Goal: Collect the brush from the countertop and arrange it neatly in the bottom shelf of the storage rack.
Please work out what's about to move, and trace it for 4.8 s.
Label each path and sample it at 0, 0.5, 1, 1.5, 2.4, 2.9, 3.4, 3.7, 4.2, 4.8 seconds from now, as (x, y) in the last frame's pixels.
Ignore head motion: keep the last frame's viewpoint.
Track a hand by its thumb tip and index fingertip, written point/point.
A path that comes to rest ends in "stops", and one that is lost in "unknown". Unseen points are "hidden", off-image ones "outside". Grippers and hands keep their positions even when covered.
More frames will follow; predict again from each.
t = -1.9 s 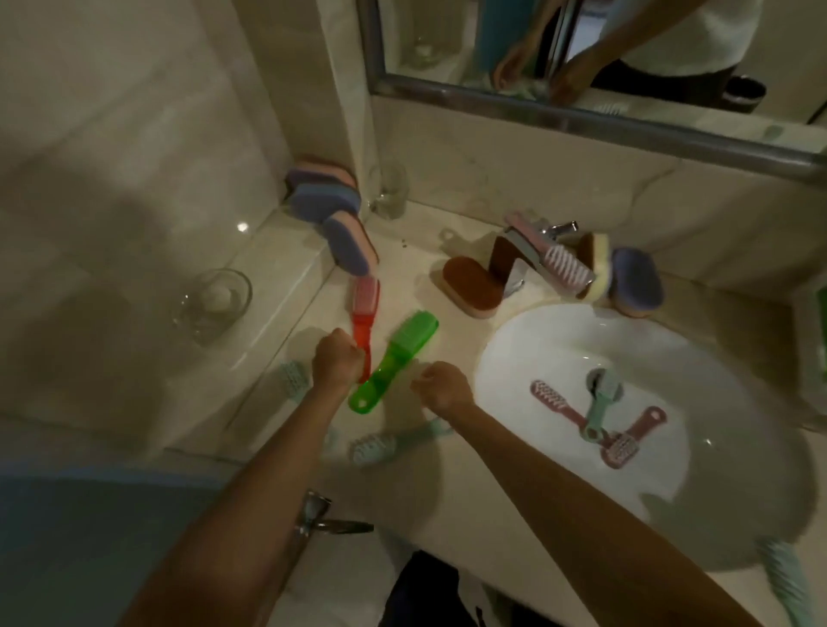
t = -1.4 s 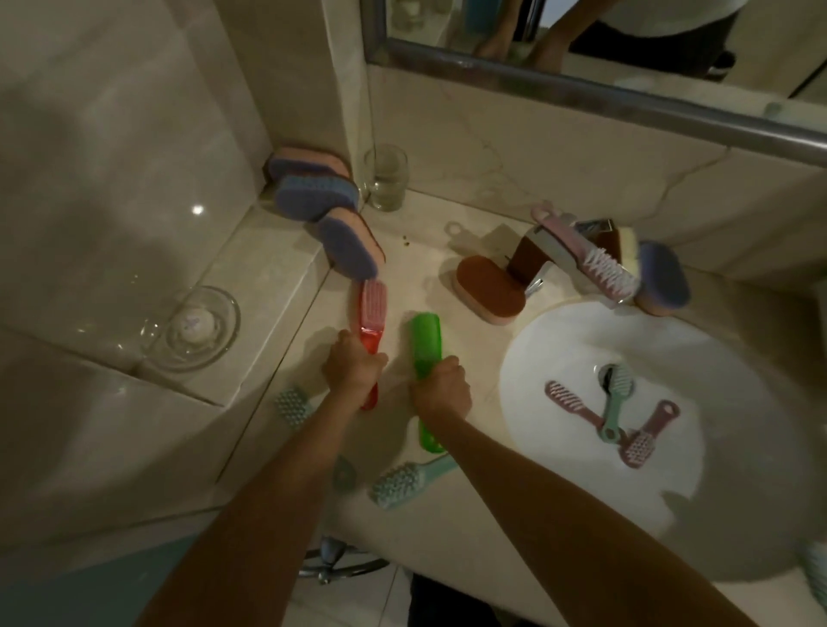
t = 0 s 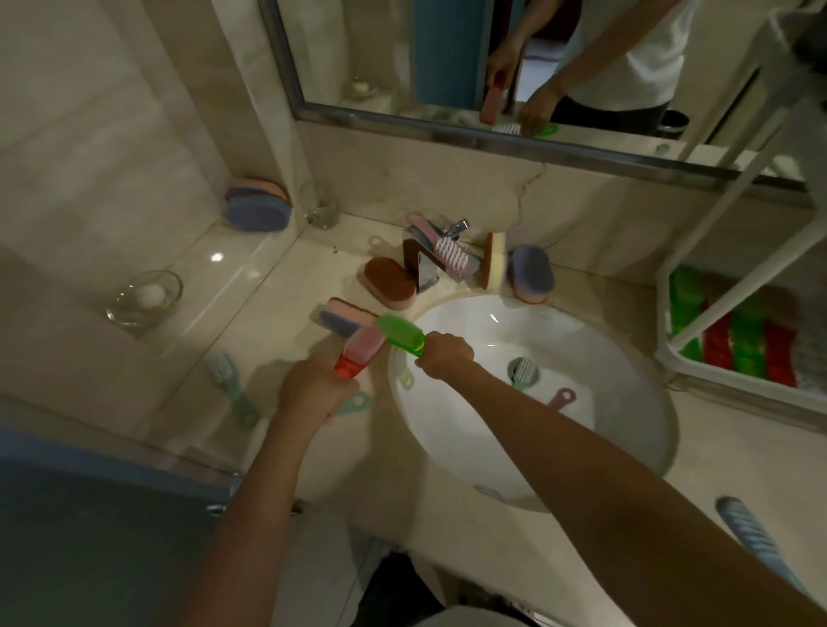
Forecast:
red scrub brush: (351, 361) (492, 339) (792, 389) (779, 328) (795, 328) outside outside outside outside outside
bright green scrub brush: (416, 344) (570, 355) outside outside (822, 347) (817, 357) stops
left hand: (347, 379)/(338, 380) (483, 362)/(477, 362) (789, 406)/(792, 418) (761, 323)/(785, 345) (775, 335)/(796, 335) outside (787, 361)/(771, 348) (780, 370)/(770, 351) (791, 373)/(779, 361) (608, 417)/(606, 420)
right hand: (421, 354)/(429, 345) (561, 375)/(581, 368) outside outside outside/(824, 356) outside outside outside outside (697, 449)/(692, 424)

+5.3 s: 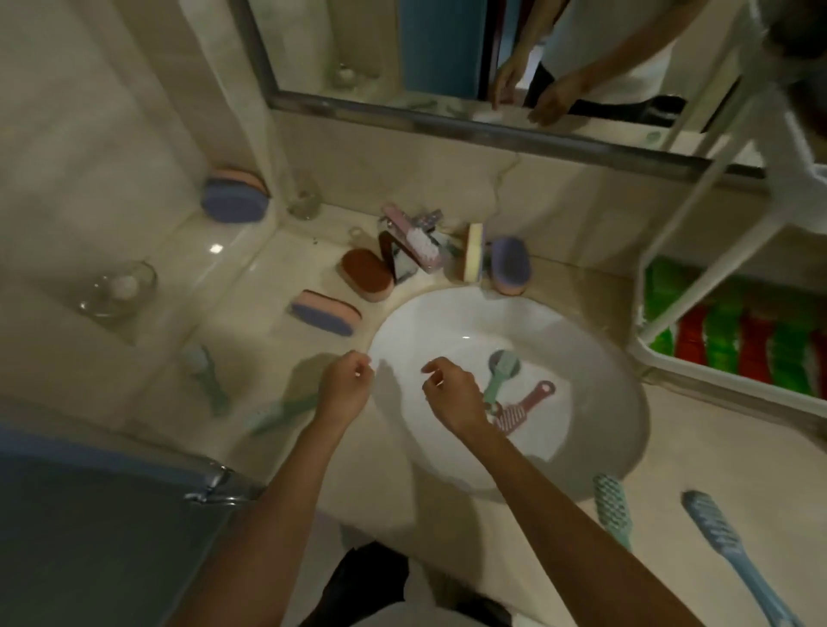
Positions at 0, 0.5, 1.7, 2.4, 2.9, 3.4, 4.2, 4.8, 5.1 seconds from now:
pink oval sponge with purple and brown faces: (326, 312) (317, 328) (324, 159) outside outside outside outside outside outside
pink oval sponge with brown top: (366, 273) (366, 273) (402, 185) outside outside outside outside outside outside
left hand: (362, 365)/(365, 362) (318, 289)/(294, 301) (315, 129)/(298, 131) outside outside outside outside outside outside
right hand: (431, 382)/(423, 371) (330, 326)/(330, 325) (369, 204)/(414, 160) outside outside outside outside outside outside

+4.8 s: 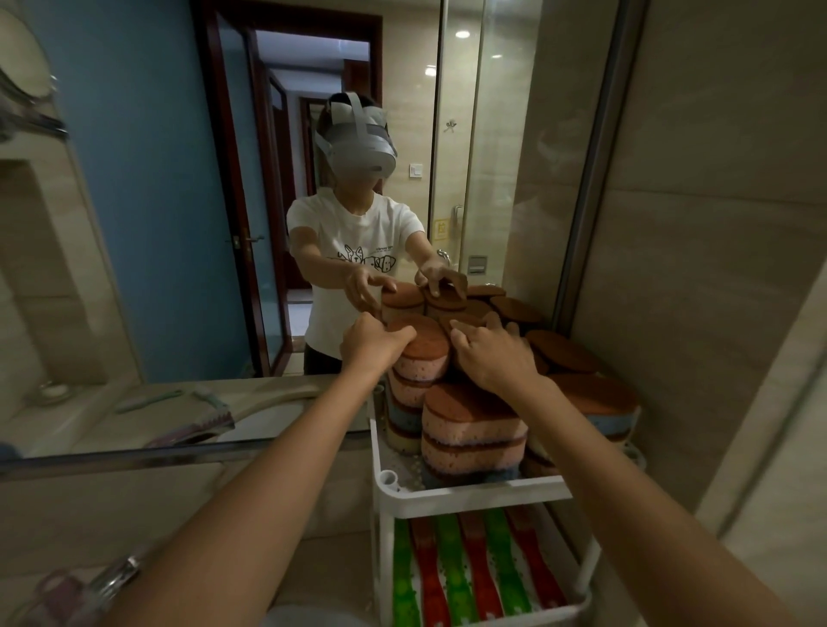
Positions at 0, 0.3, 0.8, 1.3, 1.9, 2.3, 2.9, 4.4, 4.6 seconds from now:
pink oval sponge with brown top: (470, 332) (476, 334) (475, 341) (473, 349) stops
yellow oval sponge: hidden hidden hidden (186, 620) (206, 566) (205, 565) (212, 515) (453, 281) (446, 292)
pink oval sponge with purple and brown faces: hidden hidden hidden (251, 573) (251, 573) (248, 567) (257, 522) (524, 309) (517, 315)
left hand: (411, 327)/(391, 334) (414, 325)/(399, 334) (368, 313)/(372, 341) outside (231, 549)/(200, 541) (210, 553)/(190, 545) (214, 488)/(196, 502) (464, 243)/(475, 266) (450, 258)/(465, 272)
right hand: (457, 329)/(453, 323) (458, 326)/(456, 324) (428, 336)/(416, 326) outside (249, 612)/(251, 562) (241, 604)/(263, 553) (239, 551)/(276, 491) (504, 300)/(512, 304) (493, 304)/(506, 307)

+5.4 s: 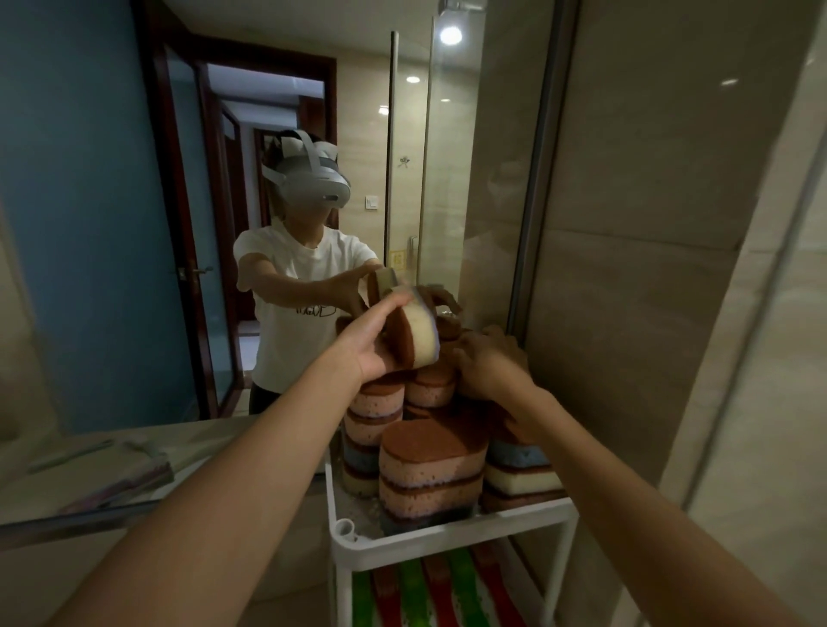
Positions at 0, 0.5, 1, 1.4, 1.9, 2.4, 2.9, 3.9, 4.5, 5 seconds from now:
yellow oval sponge: (412, 330) (483, 313) (518, 350) (515, 364) stops
pink oval sponge with purple and brown faces: (476, 356) (476, 373) stops
left hand: (417, 292)/(420, 310) (477, 297)/(475, 299) (470, 375)/(466, 352) (466, 377)/(466, 355) (465, 357)/(468, 350) (151, 509)/(180, 503) outside outside outside outside
right hand: (454, 344)/(457, 339) (479, 342)/(504, 304) (505, 351)/(509, 329) (500, 371)/(495, 346) (500, 368)/(496, 350) (241, 523)/(221, 512) outside outside outside outside

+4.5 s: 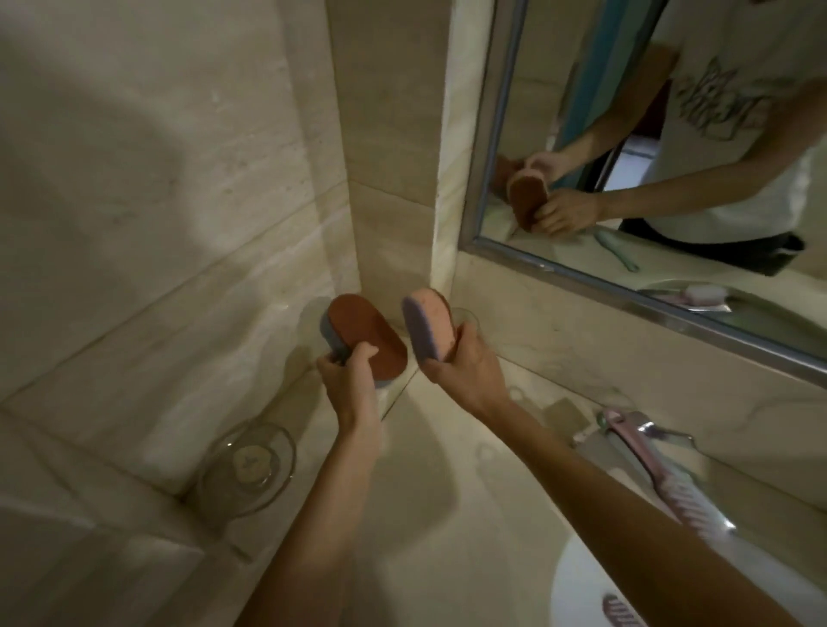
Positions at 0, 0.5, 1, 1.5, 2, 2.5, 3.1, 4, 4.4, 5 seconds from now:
blue oval sponge: (363, 339) (809, 339) hidden hidden hidden hidden hidden hidden hidden hidden
pink oval sponge with purple and brown faces: (430, 327) outside hidden hidden hidden hidden hidden hidden hidden hidden
left hand: (371, 347)/(349, 346) outside/(812, 348) unknown
right hand: (420, 360)/(450, 340) outside unknown

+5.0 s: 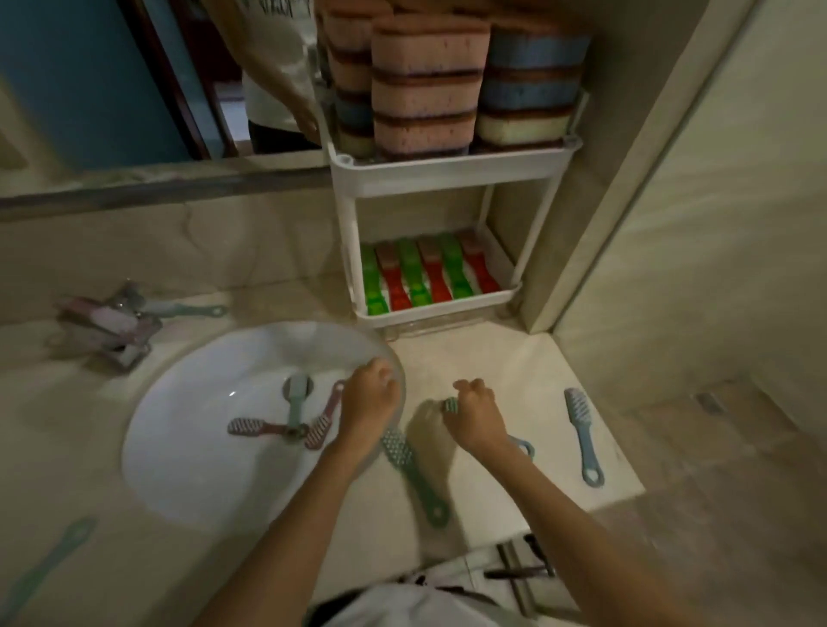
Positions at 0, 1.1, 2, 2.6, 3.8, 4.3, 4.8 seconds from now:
mint green scrub brush: (415, 474) (364, 398) (355, 326) (372, 317) (396, 288) stops
blue scrub brush: (507, 438) (446, 400) (410, 302) (409, 303) (398, 304) stops
left hand: (389, 374)/(389, 371) (359, 400)/(355, 395) (354, 319)/(341, 314) (365, 310)/(340, 301) (386, 315)/(382, 313) (379, 316)/(381, 312) (382, 317)/(386, 302)
right hand: (448, 406)/(454, 385) (447, 406)/(459, 400) (415, 297)/(409, 283) (413, 294)/(408, 300) (405, 291)/(390, 284) stops

